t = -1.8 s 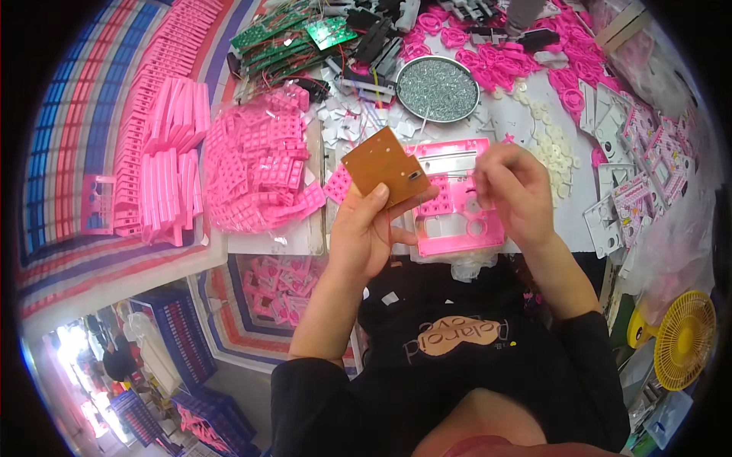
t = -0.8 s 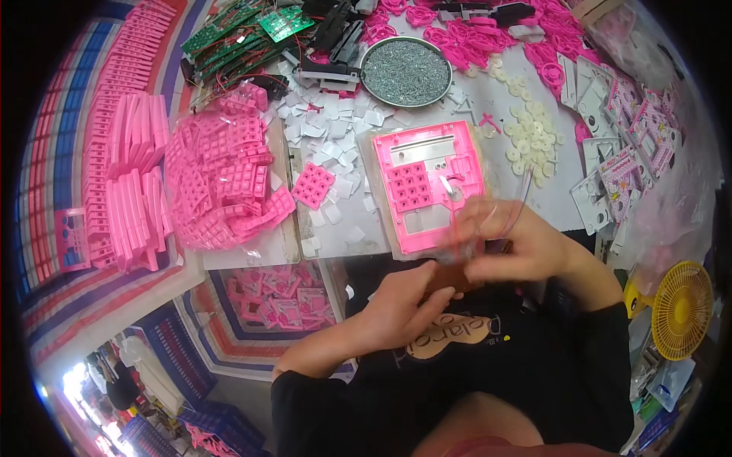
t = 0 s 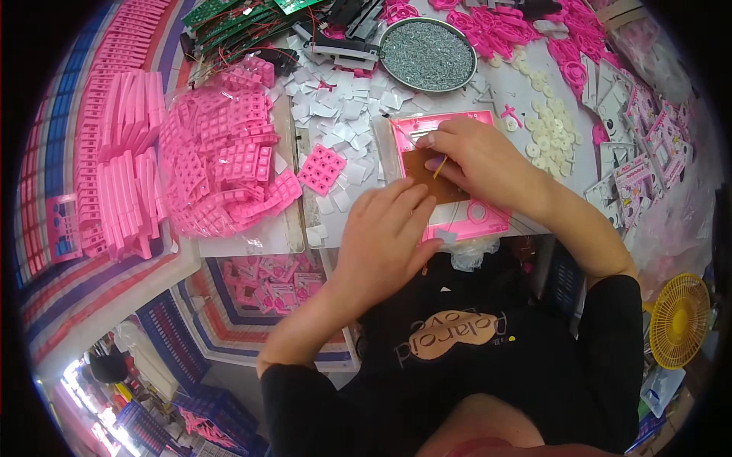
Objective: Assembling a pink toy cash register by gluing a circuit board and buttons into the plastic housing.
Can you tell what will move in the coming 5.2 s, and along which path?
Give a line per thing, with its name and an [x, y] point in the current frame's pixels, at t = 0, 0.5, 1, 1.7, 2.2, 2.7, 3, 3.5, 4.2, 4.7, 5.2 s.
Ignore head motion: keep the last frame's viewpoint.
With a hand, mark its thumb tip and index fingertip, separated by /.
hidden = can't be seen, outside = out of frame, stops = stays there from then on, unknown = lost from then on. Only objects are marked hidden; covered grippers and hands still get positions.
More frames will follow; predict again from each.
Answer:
gray electric screwdriver: [602, 31] [602, 31] [602, 31] [602, 31] [602, 31] [628, 143] [615, 161] [571, 115] [606, 159] [591, 110] [557, 159]
left hand: [422, 241]/[421, 205] [434, 240]/[428, 204] [417, 55]/[404, 52] [422, 176]/[418, 173] [431, 199]/[427, 194] [450, 201]/[446, 198] [452, 200]/[445, 201] [440, 199]/[432, 199] [449, 201]/[443, 195] [426, 57]/[417, 54] [431, 46]/[416, 49]
right hand: [436, 166]/[427, 142] [452, 223]/[438, 179] [450, 225]/[435, 181] [454, 212]/[439, 174] [633, 51]/[627, 18] [525, 181]/[507, 92] [497, 204]/[497, 133] [460, 139]/[474, 109] [509, 198]/[509, 138] [505, 143]/[502, 98] [445, 201]/[453, 162]

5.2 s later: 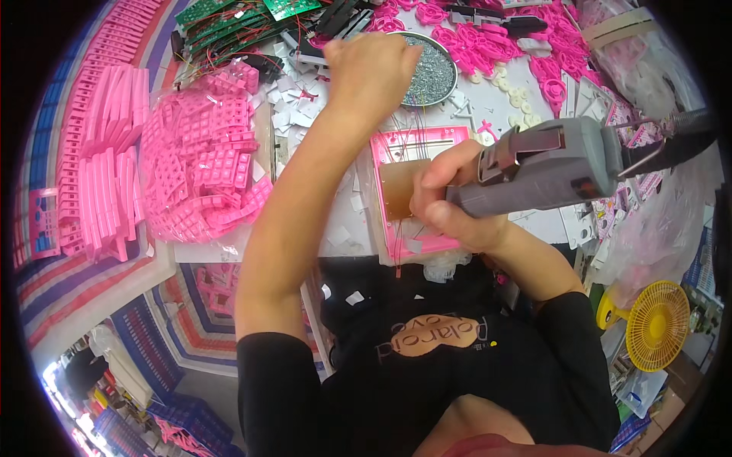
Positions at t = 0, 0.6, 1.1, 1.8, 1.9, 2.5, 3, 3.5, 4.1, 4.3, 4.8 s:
gray electric screwdriver: [532, 174] [526, 161] [553, 188] [463, 126] [452, 119] [464, 57] stops
left hand: [415, 60]/[400, 62] [400, 227]/[400, 221] [404, 227]/[399, 220] [405, 235]/[401, 214] [415, 253]/[412, 233] [402, 230]/[404, 220] [411, 222]/[411, 209] [401, 224]/[399, 209] [412, 220]/[410, 213] [414, 221]/[413, 213] [402, 213]/[403, 203]
right hand: [420, 213]/[429, 176] [421, 221]/[427, 175] [434, 232]/[438, 179] [365, 168]/[373, 149] [359, 169]/[364, 147] [425, 213]/[415, 204] [426, 215]/[419, 203] [426, 210]/[422, 198] [430, 227]/[427, 209] [430, 223]/[431, 209] [423, 238]/[424, 223]

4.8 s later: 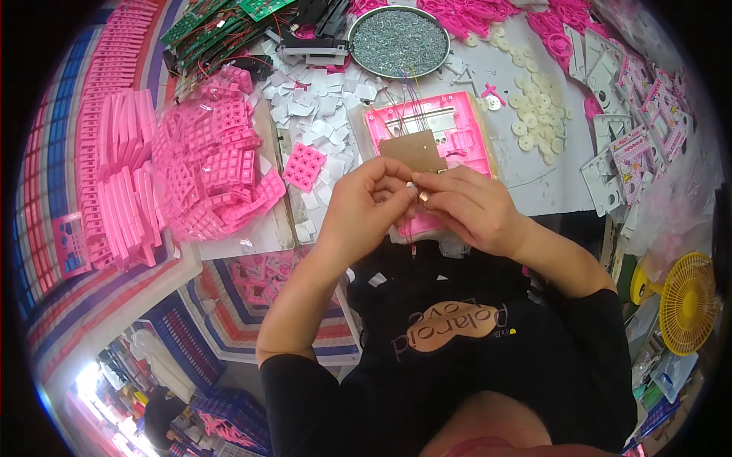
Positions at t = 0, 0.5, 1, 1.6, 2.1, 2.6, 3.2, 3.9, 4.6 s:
small white paper scrap: hidden hidden [406, 187] [248, 100] stops
left hand: [410, 189]/[411, 178] [409, 204]/[409, 192] [397, 200]/[389, 186] [372, 219]/[376, 228] [379, 167]/[391, 171] [419, 210]/[419, 200] [450, 232]/[456, 221] [438, 233]/[462, 217] [445, 241]/[477, 217]
right hand: [434, 213]/[431, 197] [437, 217]/[429, 204] [437, 226]/[426, 213] [433, 217]/[423, 197] [441, 239]/[416, 214] [461, 212]/[446, 177] [483, 219]/[481, 210] [483, 223]/[479, 209] [434, 119]/[443, 115]

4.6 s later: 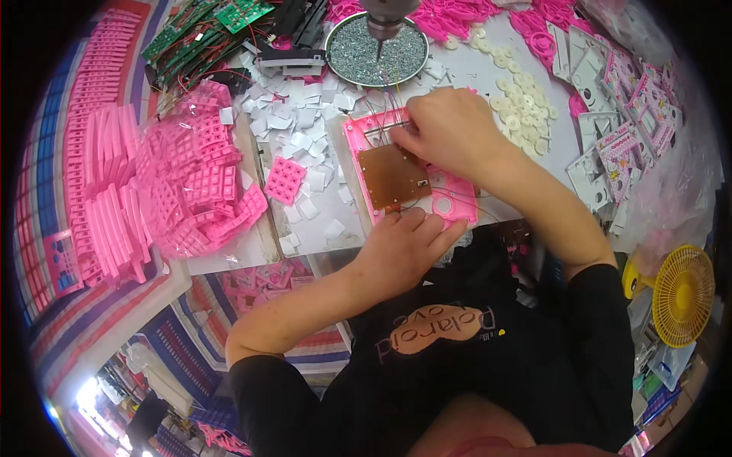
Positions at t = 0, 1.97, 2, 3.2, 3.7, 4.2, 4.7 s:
left hand: [428, 249]/[459, 224] [395, 131]/[391, 120] [395, 131]/[392, 121] [409, 143]/[402, 137] [408, 139]/[404, 133] [407, 133]/[405, 123] [362, 118]/[354, 117]
right hand: [411, 126]/[421, 122] [429, 141]/[425, 131] [428, 145]/[423, 135] [431, 152]/[438, 145] [441, 167]/[433, 159] [432, 165]/[421, 149] [409, 122]/[406, 114]

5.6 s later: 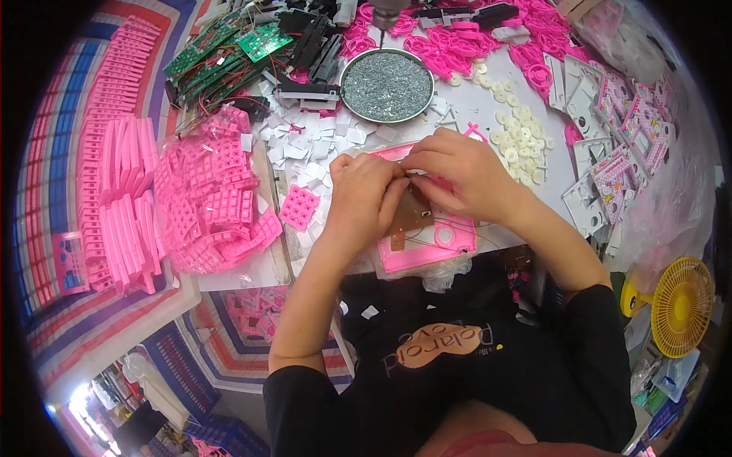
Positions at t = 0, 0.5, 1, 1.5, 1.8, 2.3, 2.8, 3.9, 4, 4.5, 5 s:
black and gray plastic mechanism: hidden hidden hidden hidden hidden [459, 191] [420, 201] [406, 210] [405, 211] [400, 215] [414, 200]
left hand: [398, 178]/[395, 176] [398, 183]/[395, 178] [395, 184]/[394, 181] [388, 189]/[385, 183] [388, 182]/[386, 178] [377, 173]/[374, 167] [374, 167]/[375, 163] [383, 209]/[390, 198] [387, 205]/[390, 195] [393, 196]/[389, 195] [394, 162]/[388, 158]
right hand: [424, 181]/[410, 163] [418, 183]/[411, 168] [423, 185]/[412, 169] [415, 5]/outside outside [440, 186]/[406, 170] [435, 222]/[423, 189] [431, 217]/[407, 197] [432, 217]/[407, 197] [438, 219]/[417, 195] [454, 193]/[432, 161]

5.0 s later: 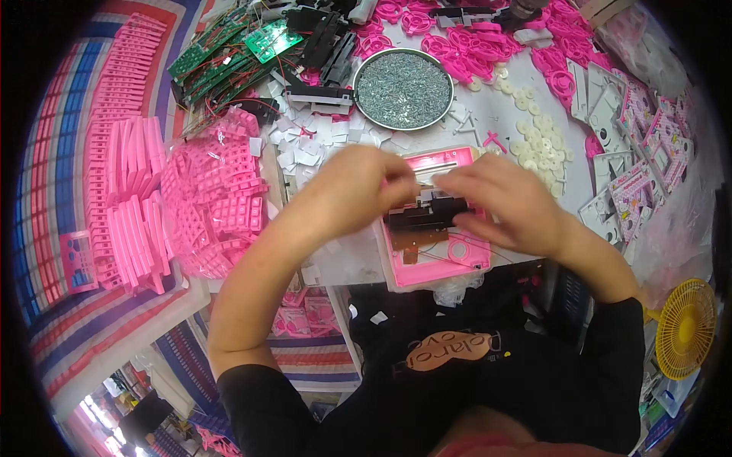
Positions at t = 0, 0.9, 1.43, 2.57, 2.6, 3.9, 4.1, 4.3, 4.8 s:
gray electric screwdriver: [524, 9] [573, 21] [621, 234] [527, 240] [536, 234] [537, 8] outside [561, 44] [627, 108]
black and gray plastic mechanism: [427, 214] [428, 210] [447, 211] [424, 224] [425, 224] [425, 175] [413, 174] stops
left hand: [407, 174]/[401, 168] [416, 107]/[403, 108] [436, 221]/[432, 216] [424, 238]/[411, 210] [425, 237]/[412, 210] [410, 140]/[397, 127] [401, 100]/[394, 100] [414, 89]/[411, 89] [428, 206]/[432, 197]
right hand: [469, 210]/[448, 178] [505, 39]/outside [502, 275]/[477, 190] [410, 245]/[404, 208] [415, 248]/[402, 201] [445, 186]/[438, 166] [505, 158]/[514, 121] [512, 70]/outside [536, 136]/[489, 52]

